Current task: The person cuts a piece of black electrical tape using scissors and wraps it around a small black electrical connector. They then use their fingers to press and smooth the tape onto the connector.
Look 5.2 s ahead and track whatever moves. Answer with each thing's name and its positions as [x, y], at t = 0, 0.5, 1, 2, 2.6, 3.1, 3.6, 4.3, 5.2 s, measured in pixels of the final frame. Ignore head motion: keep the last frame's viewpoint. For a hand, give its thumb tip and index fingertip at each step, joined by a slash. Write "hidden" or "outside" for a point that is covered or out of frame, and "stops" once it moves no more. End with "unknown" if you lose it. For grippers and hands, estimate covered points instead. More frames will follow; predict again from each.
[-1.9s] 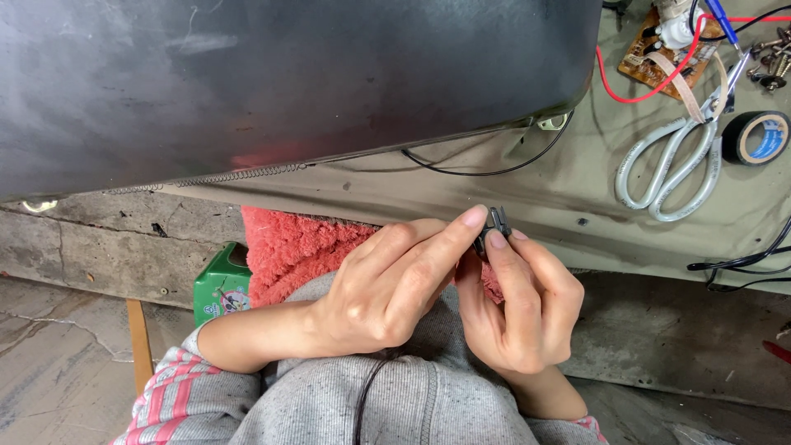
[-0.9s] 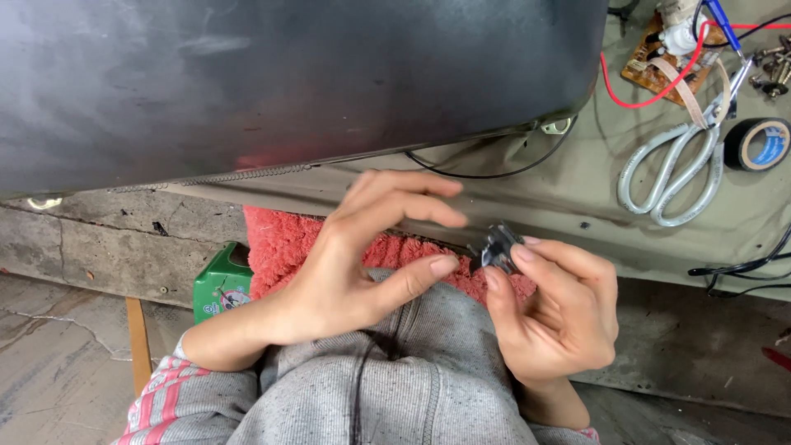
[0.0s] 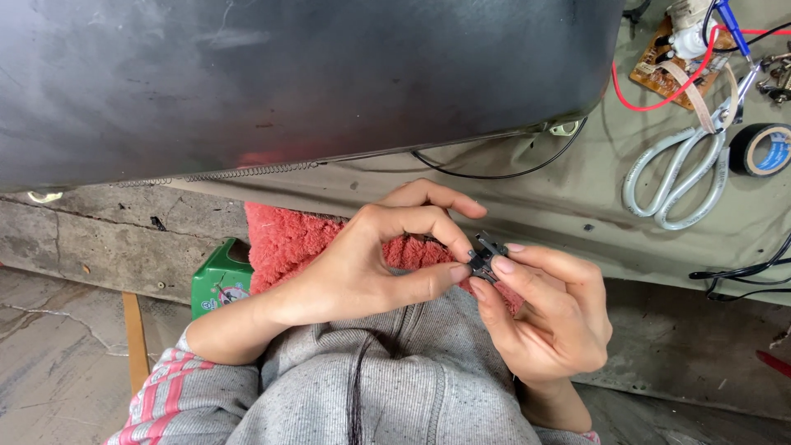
small black plastic connector with tape: [486, 257] [493, 249] [494, 246] [474, 259] [468, 267] [464, 274] [483, 264] [476, 265] [483, 267]
left hand: [465, 276]/[469, 261] [455, 287]/[470, 217] [455, 268]/[457, 207] [455, 231]/[460, 198] [445, 245]/[454, 229] [447, 241]/[481, 243] [447, 230]/[453, 201] [455, 278]/[466, 257] [461, 279]/[463, 266]
right hand: [479, 276]/[505, 263] [503, 264]/[522, 249] [493, 264]/[516, 248] [484, 281]/[502, 262] [472, 285]/[488, 266] [466, 285]/[479, 264] [487, 287]/[501, 265] [477, 294]/[496, 271] [474, 287]/[501, 280]

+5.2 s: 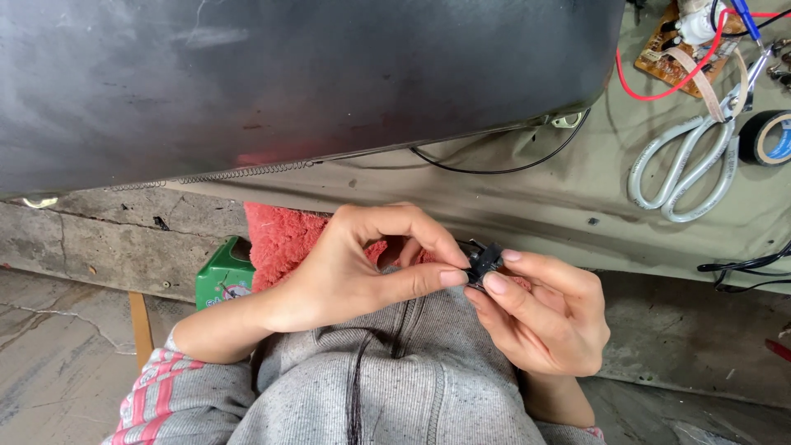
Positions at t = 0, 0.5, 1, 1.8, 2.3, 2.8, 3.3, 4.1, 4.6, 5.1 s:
small black plastic connector with tape: [482, 265] [487, 260] [487, 255] [490, 226] [488, 231] [487, 231] [482, 229] [479, 248] [475, 240] [477, 241]
left hand: [459, 278]/[461, 265] [463, 276]/[466, 264] [469, 278]/[477, 273] [471, 245]/[474, 239] [475, 247]/[452, 222] [468, 242]/[431, 220] [465, 243]/[434, 209] [464, 264]/[431, 212] [432, 227]/[437, 186] [461, 262]/[462, 244]
right hand: [474, 285]/[501, 277] [473, 284]/[504, 278] [501, 272]/[506, 264] [503, 255]/[509, 250] [498, 266]/[501, 257] [487, 266]/[487, 256] [474, 261]/[478, 249] [474, 273]/[493, 268] [476, 261]/[500, 254] [482, 260]/[501, 246]

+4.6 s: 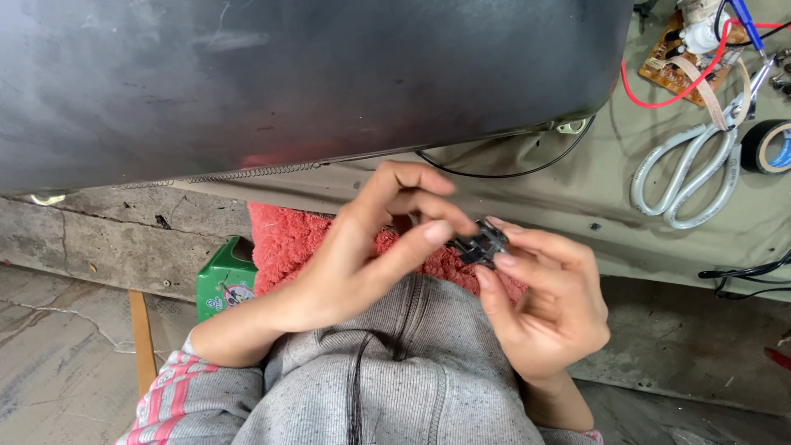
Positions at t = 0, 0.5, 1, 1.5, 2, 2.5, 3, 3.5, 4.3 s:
left hand: [441, 230]/[445, 190] [468, 266]/[469, 247] [453, 252]/[454, 249] [476, 267]/[469, 249] [464, 254]/[459, 239] [447, 269]/[463, 241] [464, 271]/[467, 244] [457, 248]/[460, 242] [464, 257]/[467, 244]
right hand: [482, 265]/[506, 258] [488, 264]/[506, 250] [471, 259]/[489, 249] [485, 261]/[500, 247] [484, 263]/[494, 246] [488, 268]/[501, 247] stops

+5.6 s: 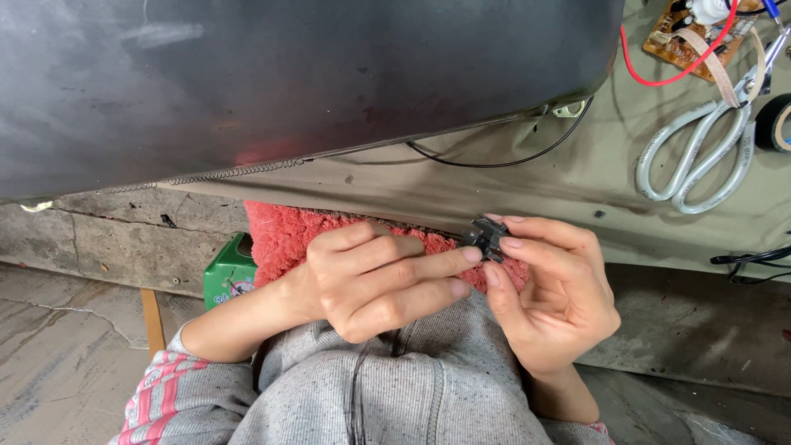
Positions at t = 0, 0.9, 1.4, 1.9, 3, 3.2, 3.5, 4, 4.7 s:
small black plastic connector with tape: [486, 237] [486, 228] [490, 214] [484, 217] [482, 228] [478, 228] [477, 234] [494, 251] [565, 364]
left hand: [436, 293]/[461, 276] [459, 233]/[471, 222] [463, 231]/[485, 211] [456, 239]/[469, 222] [458, 247]/[467, 241] [453, 240]/[466, 243] [457, 257]/[463, 250] [451, 272]/[480, 250] [530, 413]/[518, 375]
right hand: [490, 260]/[510, 245] [500, 263]/[530, 246] [488, 243]/[496, 240] [481, 247]/[490, 241] [488, 249]/[518, 250] [482, 256]/[543, 200] [469, 255]/[498, 217] [494, 275]/[512, 230] [523, 358]/[613, 333]

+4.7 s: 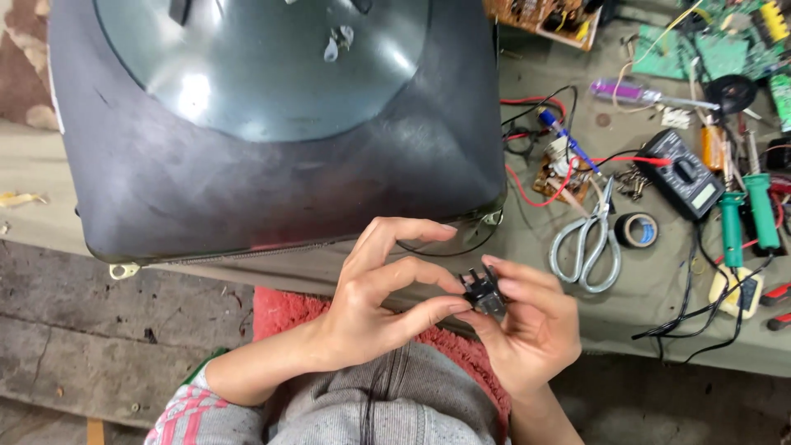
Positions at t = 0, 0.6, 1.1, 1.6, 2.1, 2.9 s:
small black plastic connector with tape: [483, 293] [480, 284] [481, 287] [483, 281] [467, 278] [479, 271]
left hand: [463, 302]/[456, 285] [460, 306]/[452, 299] [459, 300]/[452, 294] [452, 290]/[454, 268] [458, 283]/[455, 295] [458, 299]/[457, 262]
right hand: [468, 310]/[510, 286] [476, 298]/[498, 287] [477, 304]/[500, 286] [485, 307]/[508, 281] [459, 300]/[478, 276] [502, 279]/[486, 250]

